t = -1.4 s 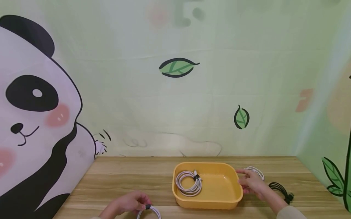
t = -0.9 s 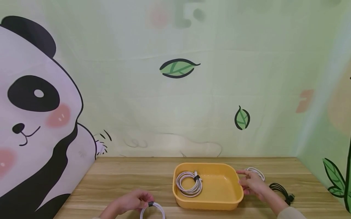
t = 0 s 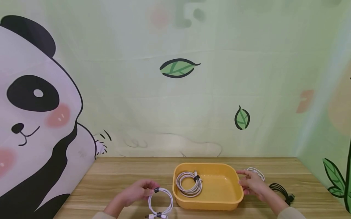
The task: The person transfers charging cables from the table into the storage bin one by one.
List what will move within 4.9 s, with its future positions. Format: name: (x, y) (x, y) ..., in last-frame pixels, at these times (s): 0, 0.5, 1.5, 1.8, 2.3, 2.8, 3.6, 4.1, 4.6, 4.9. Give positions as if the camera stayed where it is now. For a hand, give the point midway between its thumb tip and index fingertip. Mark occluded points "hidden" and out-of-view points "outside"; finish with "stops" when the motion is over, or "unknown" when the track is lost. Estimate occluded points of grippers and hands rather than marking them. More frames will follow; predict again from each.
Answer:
white coiled cable with two black ties: (161, 203) (167, 194) (181, 185) (185, 183) (189, 179) (195, 177) (202, 178) (204, 178) (207, 180) (208, 181)
left hand: (157, 184) (161, 176) (172, 170) (174, 168) (178, 165) (183, 165) (189, 167) (192, 168) (195, 169) (196, 170)

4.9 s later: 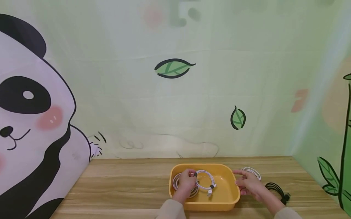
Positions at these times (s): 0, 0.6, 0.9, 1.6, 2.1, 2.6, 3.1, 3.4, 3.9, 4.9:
left hand: (193, 171) (193, 171) (193, 172) (193, 174) (193, 173) (194, 173) (191, 165) (187, 162) (179, 162) (170, 168)

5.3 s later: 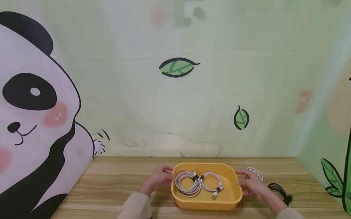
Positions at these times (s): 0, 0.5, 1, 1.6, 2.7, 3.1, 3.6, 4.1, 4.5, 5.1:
right hand: (229, 171) (229, 171) (229, 171) (229, 171) (237, 167) (240, 164) (245, 162) (250, 162) stops

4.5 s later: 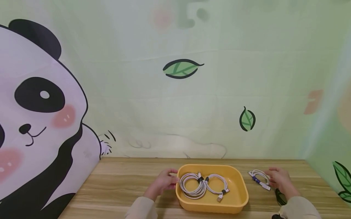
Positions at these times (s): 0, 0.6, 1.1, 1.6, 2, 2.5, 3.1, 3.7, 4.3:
white coiled cable with blue tie: (260, 178) (260, 178) (260, 178) (259, 177) (259, 177) (259, 178) (258, 179) (256, 177) (253, 176)

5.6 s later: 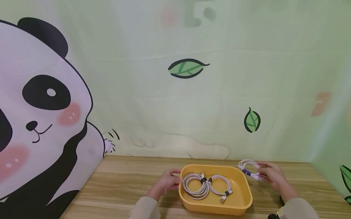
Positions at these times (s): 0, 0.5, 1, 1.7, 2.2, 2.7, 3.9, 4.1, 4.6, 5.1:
white coiled cable with blue tie: (250, 168) (244, 167) (237, 167) (226, 172) (223, 178) (220, 183) (211, 190) (208, 192) (204, 194) (201, 196)
right hand: (246, 162) (241, 160) (235, 159) (226, 163) (222, 168) (219, 172) (211, 179) (209, 180) (204, 182) (202, 185)

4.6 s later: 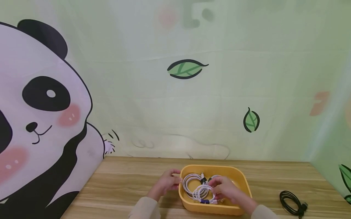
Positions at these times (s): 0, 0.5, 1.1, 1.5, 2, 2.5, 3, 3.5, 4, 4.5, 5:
right hand: (204, 182) (202, 185) (201, 188) (201, 189) (201, 190) (200, 190) (202, 187) (205, 183) (209, 179) (214, 175) (220, 172)

